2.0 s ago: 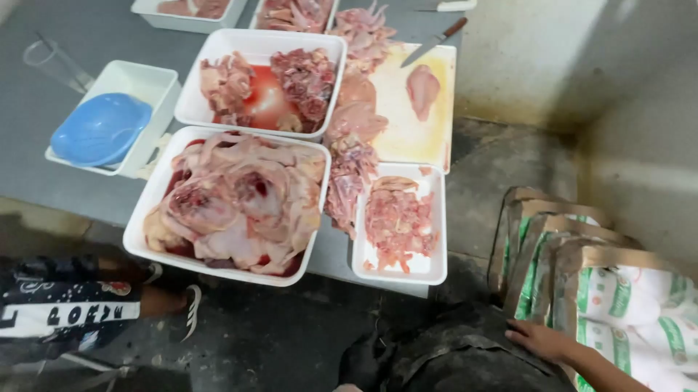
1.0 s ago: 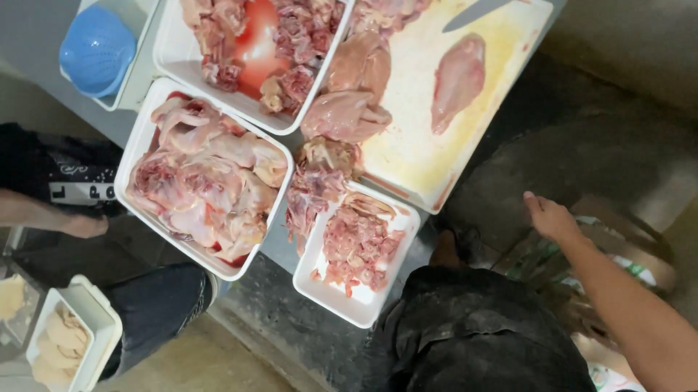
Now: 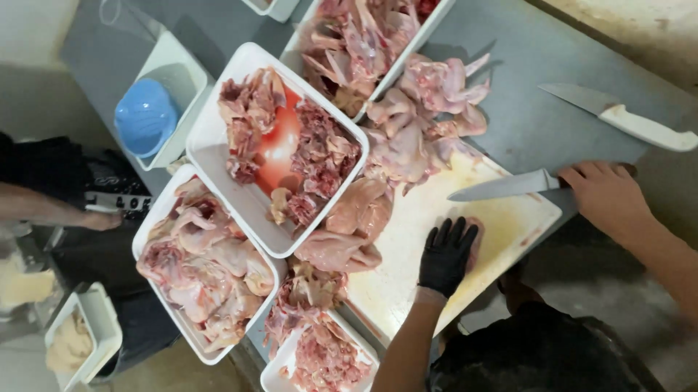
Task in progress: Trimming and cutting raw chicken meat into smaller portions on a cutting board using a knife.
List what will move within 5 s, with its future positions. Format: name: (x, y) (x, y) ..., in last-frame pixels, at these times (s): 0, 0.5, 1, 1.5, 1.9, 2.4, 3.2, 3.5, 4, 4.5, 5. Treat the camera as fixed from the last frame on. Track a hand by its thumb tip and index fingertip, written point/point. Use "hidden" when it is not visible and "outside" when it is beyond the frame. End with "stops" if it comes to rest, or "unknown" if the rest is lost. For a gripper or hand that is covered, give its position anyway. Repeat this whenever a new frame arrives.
brown-handled chef's knife: (537, 182) (531, 229) (523, 284) (497, 252) (503, 296) (481, 262) (478, 314) (479, 348) (491, 340) (460, 285) (539, 277)
boneless chicken breast: (471, 242) (447, 249) (474, 252) stops
thin chicken slice: hidden hidden hidden hidden hidden hidden hidden hidden (416, 235) (399, 268) hidden
left hand: (466, 248)/(474, 225) (446, 275)/(418, 248) (477, 255)/(481, 227) (486, 261)/(491, 231) (487, 264)/(493, 233) (480, 272)/(480, 238) (489, 274)/(483, 240) (487, 275)/(476, 237) (415, 221)/(407, 212) (399, 262)/(395, 261) (287, 52)/(256, 38)
right hand: (582, 187)/(565, 176) (564, 257)/(562, 262) (539, 303)/(545, 325) (510, 265)/(510, 286) (520, 313)/(521, 326) (494, 276)/(497, 277) (496, 326)/(498, 337) (496, 359)/(502, 378) (514, 355)/(524, 370) (477, 303)/(484, 317) (549, 313)/(552, 328)

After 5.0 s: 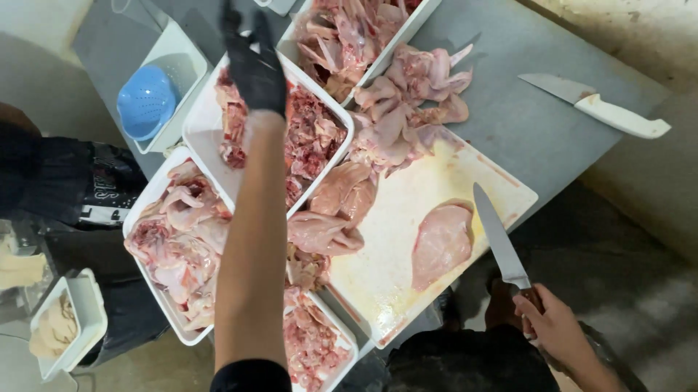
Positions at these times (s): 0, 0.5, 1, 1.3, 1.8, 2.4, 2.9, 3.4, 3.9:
brown-handled chef's knife: (508, 261) (503, 274) (479, 244) (483, 278) (470, 248) (468, 260) (473, 276) (462, 269) (452, 297)
left hand: (255, 15)/(227, 1) (453, 242)/(455, 215) (463, 254)/(462, 219) (464, 258)/(463, 220) (458, 235)/(449, 198) (470, 243)/(463, 204) (470, 251)/(464, 211) (479, 255)/(470, 210) (483, 254)/(474, 210)
right hand: (516, 296)/(519, 312) (520, 295)/(517, 309) (488, 257)/(492, 280) (499, 292)/(505, 313) (482, 262)/(488, 265) (473, 271)/(484, 272) (487, 285)/(492, 291) (460, 268)/(475, 291) (460, 317)/(463, 333)

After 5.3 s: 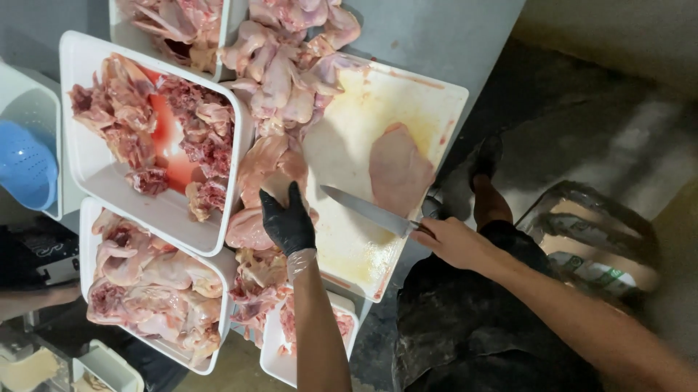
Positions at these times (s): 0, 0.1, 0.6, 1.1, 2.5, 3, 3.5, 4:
brown-handled chef's knife: (390, 221) (410, 210) (458, 181) (455, 183) (431, 163) (441, 196) (433, 205) (427, 209)
small folded chicken slice: (286, 187) (298, 196) (313, 197) stops
left hand: (298, 183)/(264, 186) (326, 188)/(273, 170) (422, 174)/(400, 141) (424, 175)/(398, 141) (424, 175)/(396, 143) (427, 178)/(394, 145) stops
right hand: (413, 228)/(434, 245) (432, 226)/(450, 243) (477, 199)/(490, 219) (471, 203)/(482, 199) (442, 181)/(462, 201) (457, 198)/(479, 212) (440, 207)/(463, 220) (433, 208)/(455, 220)

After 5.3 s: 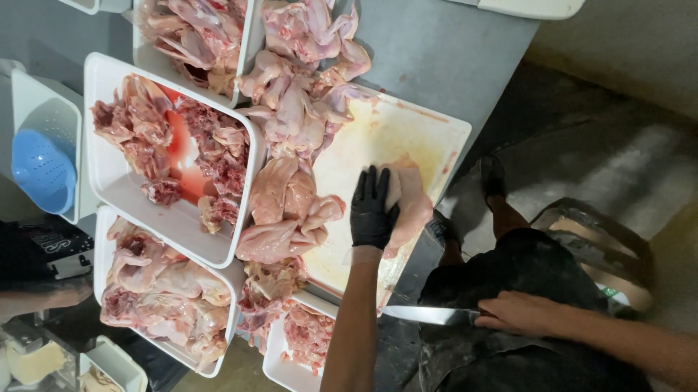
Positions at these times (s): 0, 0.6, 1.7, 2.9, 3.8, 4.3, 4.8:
brown-handled chef's knife: (449, 316) (434, 219) (437, 263) (474, 206) hidden hidden (467, 149)
boneless chicken breast: (410, 203) (410, 203) (410, 203) (402, 186) (346, 182) outside hidden
long chicken fillet: (390, 191) (360, 187) (331, 280) (324, 263) stops
left hand: (396, 204)/(386, 169) (367, 190)/(348, 188) (304, 278)/(301, 285) (409, 225)/(385, 194) (328, 171)/(324, 156) outside (320, 253)/(302, 242)
right hand: (476, 323)/(493, 324) (459, 235)/(477, 250) (458, 270)/(480, 272) (490, 231)/(498, 250) unknown

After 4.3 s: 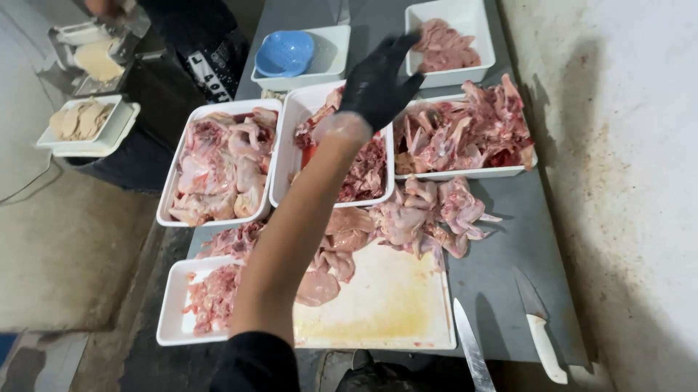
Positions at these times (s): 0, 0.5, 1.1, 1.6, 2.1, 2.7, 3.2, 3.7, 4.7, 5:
brown-handled chef's knife: hidden (439, 353) (426, 369) (441, 372) (468, 373) (480, 340) hidden hidden (445, 360) (457, 367)
small folded chicken slice: (340, 266) (340, 266) (344, 256) (348, 259) (383, 290) (387, 235) hidden hidden hidden hidden
long chicken fillet: (316, 287) (316, 287) (316, 287) (316, 287) (316, 287) (316, 287) (316, 287) (320, 281) (405, 295) (409, 305)
left hand: (424, 77)/(416, 36) (318, 275)/(318, 256) (329, 261)/(333, 254) (342, 262)/(348, 255) (386, 267)/(382, 277) (401, 235)/(396, 219) (324, 283)/(326, 274) (324, 255)/(320, 251) (394, 300)/(385, 286) (412, 287)/(402, 285)

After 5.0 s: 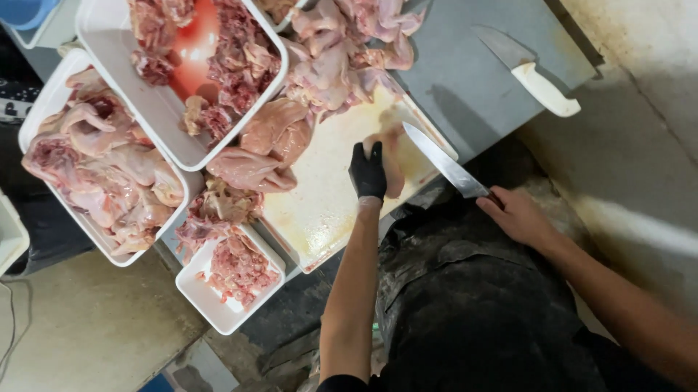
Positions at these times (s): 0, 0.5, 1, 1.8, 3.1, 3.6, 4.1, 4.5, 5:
brown-handled chef's knife: (464, 181) (452, 193) (418, 195) (411, 199) (399, 210) (394, 215) (394, 228) (412, 240) (374, 213)
left hand: (379, 143)/(370, 146) (342, 174)/(331, 164) (374, 161)/(359, 146) (373, 174)/(353, 152) (382, 185)/(363, 161) (383, 184)/(362, 159) (382, 178)/(360, 157) (373, 195)/(352, 172) (352, 208)/(342, 204)
right hand: (478, 197)/(494, 210) (469, 208)/(482, 220) (429, 214)/(441, 227) (423, 211)/(435, 228) (410, 220)/(417, 234) (397, 219)/(405, 230) (397, 234)/(408, 235) (421, 259)/(432, 251) (383, 233)/(396, 231)

